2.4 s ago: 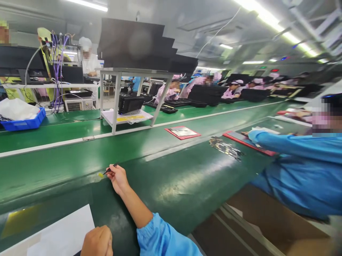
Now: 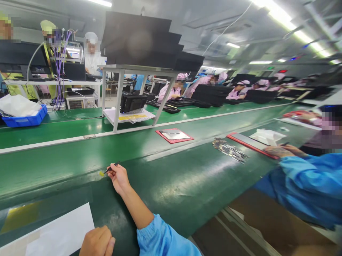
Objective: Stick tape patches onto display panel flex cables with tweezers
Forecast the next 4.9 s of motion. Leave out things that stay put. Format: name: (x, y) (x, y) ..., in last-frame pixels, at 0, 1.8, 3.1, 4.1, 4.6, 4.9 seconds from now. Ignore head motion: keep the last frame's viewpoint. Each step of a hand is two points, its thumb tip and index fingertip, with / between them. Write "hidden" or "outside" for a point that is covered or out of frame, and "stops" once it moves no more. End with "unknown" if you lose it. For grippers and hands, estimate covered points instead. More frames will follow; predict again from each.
black tweezers: (111, 168) (182, 159) (181, 153) (168, 171) (153, 194) (151, 201)
display panel on pink bubble wrap: (175, 135) (175, 135) hidden (136, 195) (133, 205) (138, 199)
small yellow tape patch: (102, 174) (169, 161) (169, 154) (158, 173) (143, 208) (142, 219)
left hand: (111, 237)/(109, 251) (129, 162)/(127, 166) unknown
right hand: (109, 162)/(112, 166) (176, 155)/(179, 158) (181, 148)/(179, 153) (165, 167)/(169, 172) (149, 189)/(151, 189) (145, 198)/(149, 197)

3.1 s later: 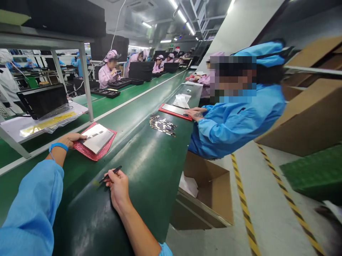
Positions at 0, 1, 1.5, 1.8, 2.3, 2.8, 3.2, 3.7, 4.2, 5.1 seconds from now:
black tweezers: (111, 174) (93, 226) outside outside outside outside outside outside outside outside
small yellow tape patch: (97, 185) (79, 239) outside outside outside outside outside outside outside outside
right hand: (108, 169)/(110, 172) (89, 219)/(94, 227) outside outside outside outside outside outside outside outside

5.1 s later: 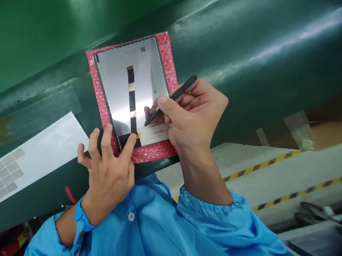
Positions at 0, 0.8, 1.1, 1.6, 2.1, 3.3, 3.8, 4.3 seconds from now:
black tweezers: (171, 100) (27, 172) (17, 171) (19, 169) (14, 175) (156, 110) stops
display panel on pink bubble wrap: (134, 95) (133, 124) (133, 124) (133, 124) (133, 124) (138, 97) stops
small yellow tape patch: (137, 135) (125, 159) (125, 159) (125, 159) (125, 159) hidden hidden hidden
gray tape patch: hidden hidden hidden (31, 182) (24, 191) (140, 139) stops
left hand: (125, 157)/(135, 137) (31, 193)/(16, 182) (41, 191)/(24, 179) (44, 191)/(25, 178) (45, 190)/(25, 177) (128, 151)/(124, 135) (128, 152)/(126, 135) (128, 152)/(129, 139)
right hand: (155, 97)/(171, 100) (12, 177)/(34, 163) (10, 174)/(20, 169) (15, 171)/(18, 168) (4, 176)/(15, 170) (141, 107)/(151, 109) stops

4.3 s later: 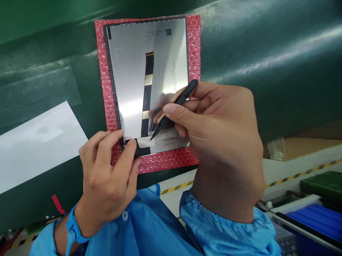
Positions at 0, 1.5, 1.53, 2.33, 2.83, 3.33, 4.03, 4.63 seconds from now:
black tweezers: (174, 109) (196, 109) (196, 109) hidden hidden (110, 174) outside outside
display panel on pink bubble wrap: (150, 89) (141, 94) (140, 94) (132, 130) outside outside outside outside
gray tape patch: (145, 142) (138, 137) (137, 137) hidden hidden hidden hidden hidden
left hand: (132, 157)/(135, 143) (143, 157)/(148, 133) (143, 157)/(149, 132) (131, 121)/(119, 117) outside outside outside outside
right hand: (156, 105)/(166, 106) (184, 100)/(194, 104) (184, 100)/(193, 104) unknown

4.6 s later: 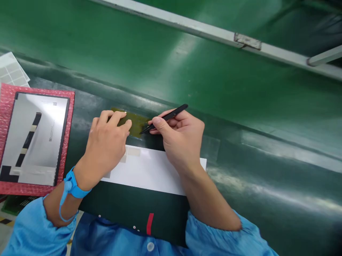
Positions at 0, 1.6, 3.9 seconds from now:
black tweezers: (164, 119) outside outside
small yellow tape patch: (140, 132) (315, 163) outside
left hand: (123, 131)/(129, 126) (155, 119)/(152, 114) unknown
right hand: (151, 118)/(156, 120) outside outside

